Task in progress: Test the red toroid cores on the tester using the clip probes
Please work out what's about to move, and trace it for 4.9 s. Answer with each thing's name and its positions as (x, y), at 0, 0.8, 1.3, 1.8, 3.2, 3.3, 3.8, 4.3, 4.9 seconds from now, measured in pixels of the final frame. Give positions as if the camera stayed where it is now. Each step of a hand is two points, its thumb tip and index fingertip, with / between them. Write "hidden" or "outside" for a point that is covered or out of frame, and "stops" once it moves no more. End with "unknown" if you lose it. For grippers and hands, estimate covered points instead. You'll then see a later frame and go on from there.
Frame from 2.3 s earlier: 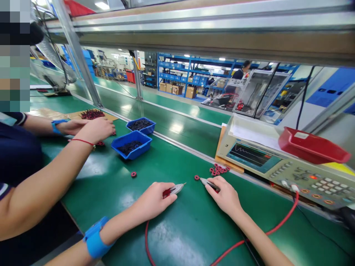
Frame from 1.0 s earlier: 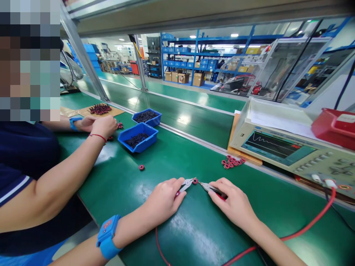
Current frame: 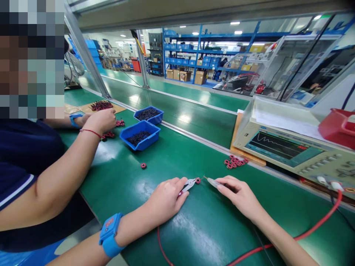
grey clip probe with red cable: (188, 185) (188, 186) (188, 186) (188, 186) (192, 191) stops
grey clip probe with black cable: (215, 183) (213, 184) (212, 186) (209, 180) (216, 184) (219, 186) (216, 188) (219, 189) (222, 193)
red toroid core: (198, 180) (197, 181) (197, 181) (197, 182) (202, 189) stops
left hand: (187, 193)/(189, 186) (187, 193)/(189, 187) (188, 193)/(188, 188) (188, 194)/(189, 188) (189, 198)/(192, 193) stops
right hand: (217, 185)/(212, 185) (217, 185)/(212, 185) (215, 187)/(211, 187) (214, 183)/(206, 179) (221, 185)/(212, 183) (224, 189)/(215, 186) (222, 191)/(215, 189) (225, 192)/(217, 189) (227, 195)/(218, 192)

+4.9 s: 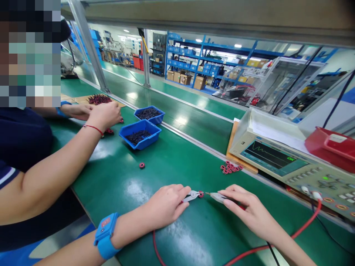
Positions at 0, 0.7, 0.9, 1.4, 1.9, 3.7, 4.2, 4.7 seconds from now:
grey clip probe with red cable: (191, 197) (190, 196) (191, 196) (177, 190) (185, 187) (171, 163) (174, 185) (176, 217)
grey clip probe with black cable: (219, 197) (221, 196) (213, 206) (215, 203) (284, 215) hidden hidden hidden
red toroid core: (201, 194) (201, 194) (201, 194) (187, 188) (153, 167) (151, 164) (138, 154) (138, 154)
left hand: (188, 203)/(191, 197) (187, 203)/(191, 197) (187, 203)/(192, 196) (173, 196)/(177, 189) (186, 191)/(185, 194) (170, 167)/(171, 170) (173, 192)/(173, 194) (173, 228)/(176, 225)
right hand: (224, 200)/(215, 196) (226, 198)/(218, 197) (218, 206)/(212, 207) (220, 205)/(213, 204) (276, 209)/(276, 202) unknown

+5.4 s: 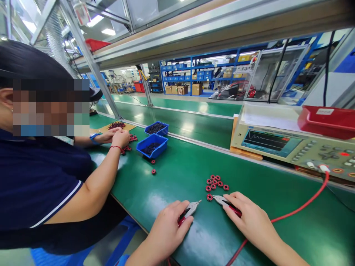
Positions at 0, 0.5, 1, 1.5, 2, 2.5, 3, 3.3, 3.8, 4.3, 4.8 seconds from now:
grey clip probe with red cable: (191, 209) (196, 210) (198, 207) stops
grey clip probe with black cable: (221, 200) (219, 206) (218, 206) (218, 205) (221, 206) (220, 208) (221, 206) (222, 206) (222, 207) (220, 200) (216, 198)
left hand: (192, 217)/(194, 214) (196, 219)/(199, 209) (197, 216)/(199, 205) stops
right hand: (225, 204)/(221, 200) (225, 211)/(219, 206) (224, 211)/(219, 205) (225, 211)/(220, 204) (227, 213)/(220, 207) (228, 214)/(221, 209) (229, 212)/(222, 207) (229, 212)/(222, 208) (229, 211)/(221, 207) (227, 206)/(219, 201) (224, 200)/(216, 198)

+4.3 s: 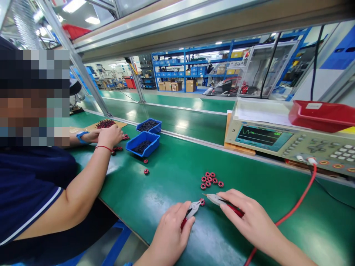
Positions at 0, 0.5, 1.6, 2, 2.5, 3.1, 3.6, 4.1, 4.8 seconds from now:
grey clip probe with red cable: (193, 209) (193, 209) (193, 209) (193, 209) (165, 195) (190, 202) (191, 202) stops
grey clip probe with black cable: (215, 199) (211, 197) (220, 207) (211, 206) (218, 199) (211, 194) (210, 196) (209, 197) (217, 198)
red toroid core: (202, 202) (202, 202) (201, 202) (202, 202) (173, 188) (159, 177) stops
red toroid core: (203, 186) (203, 186) (203, 186) (203, 186) (203, 186) (200, 191) (199, 194) stops
left hand: (192, 218)/(194, 205) (192, 218)/(194, 205) (192, 218)/(193, 204) (191, 219)/(194, 204) (167, 201)/(167, 193) (190, 209)/(191, 199) (190, 210)/(192, 199) (191, 212)/(192, 198) (191, 213)/(192, 199)
right hand: (222, 204)/(214, 200) (219, 198)/(211, 196) (223, 204)/(218, 207) (218, 205)/(213, 208) (221, 198)/(219, 204) (216, 197)/(212, 194) (215, 199)/(211, 197) (216, 198)/(211, 197) (221, 199)/(215, 200)

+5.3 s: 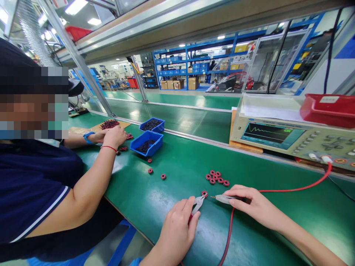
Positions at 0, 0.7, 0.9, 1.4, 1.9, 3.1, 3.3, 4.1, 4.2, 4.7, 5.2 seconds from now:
grey clip probe with red cable: (198, 204) (198, 204) (197, 204) (198, 204) (198, 203) (196, 204) (196, 203) (179, 195) (185, 198) (192, 198) (186, 206)
grey clip probe with black cable: (224, 199) (220, 194) (219, 194) (219, 195) (217, 192) (218, 204) (216, 200) (225, 189) (225, 187) (215, 194) (215, 202)
red toroid core: (204, 194) (204, 194) (204, 194) (204, 194) (204, 194) (204, 194) (204, 193) (166, 174) stops
red toroid core: hidden hidden hidden hidden hidden (212, 181) (212, 181) (212, 181) (212, 181) (205, 191) (202, 198)
left hand: (197, 213)/(198, 199) (196, 213)/(197, 199) (196, 213)/(197, 200) (197, 213)/(197, 199) (197, 213)/(198, 200) (196, 212)/(197, 198) (195, 212)/(196, 199) (179, 203)/(179, 192) (185, 207)/(186, 196) (191, 207)/(194, 196) (187, 217)/(188, 203)
right hand: (228, 199)/(222, 201) (224, 195)/(217, 196) (224, 195)/(219, 197) (223, 195)/(217, 196) (221, 194)/(215, 194) (224, 204)/(219, 207) (221, 201)/(216, 203) (229, 191)/(226, 193) (228, 189)/(225, 191) (220, 197)/(216, 197) (221, 205)/(218, 206)

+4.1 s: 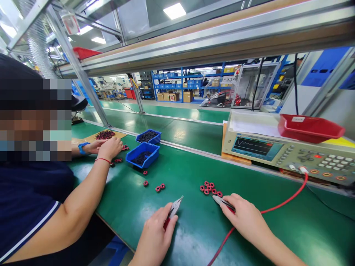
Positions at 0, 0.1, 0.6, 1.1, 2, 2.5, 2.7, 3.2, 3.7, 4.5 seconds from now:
grey clip probe with red cable: (175, 208) (180, 212) (188, 211) (182, 220) (183, 222) (184, 220) (192, 218) stops
grey clip probe with black cable: (219, 200) (219, 199) (210, 206) (210, 215) (206, 223) (211, 210) (215, 201) (210, 210) (210, 211) (213, 210)
red toroid core: (206, 192) (206, 192) (200, 203) (197, 210) (192, 215) (193, 214) (202, 213) stops
left hand: (174, 216)/(174, 206) (181, 220)/(182, 209) (187, 220)/(189, 209) (183, 232)/(184, 216) (182, 233)/(183, 218) (185, 231)/(184, 216) (189, 228)/(190, 214) stops
right hand: (222, 202)/(220, 205) (222, 200)/(220, 202) (214, 209)/(211, 209) (215, 217)/(212, 219) (212, 226)/(209, 225) (217, 215)/(211, 214) (222, 205)/(215, 202) (218, 215)/(212, 207) (217, 216)/(211, 209) (221, 212)/(215, 209)

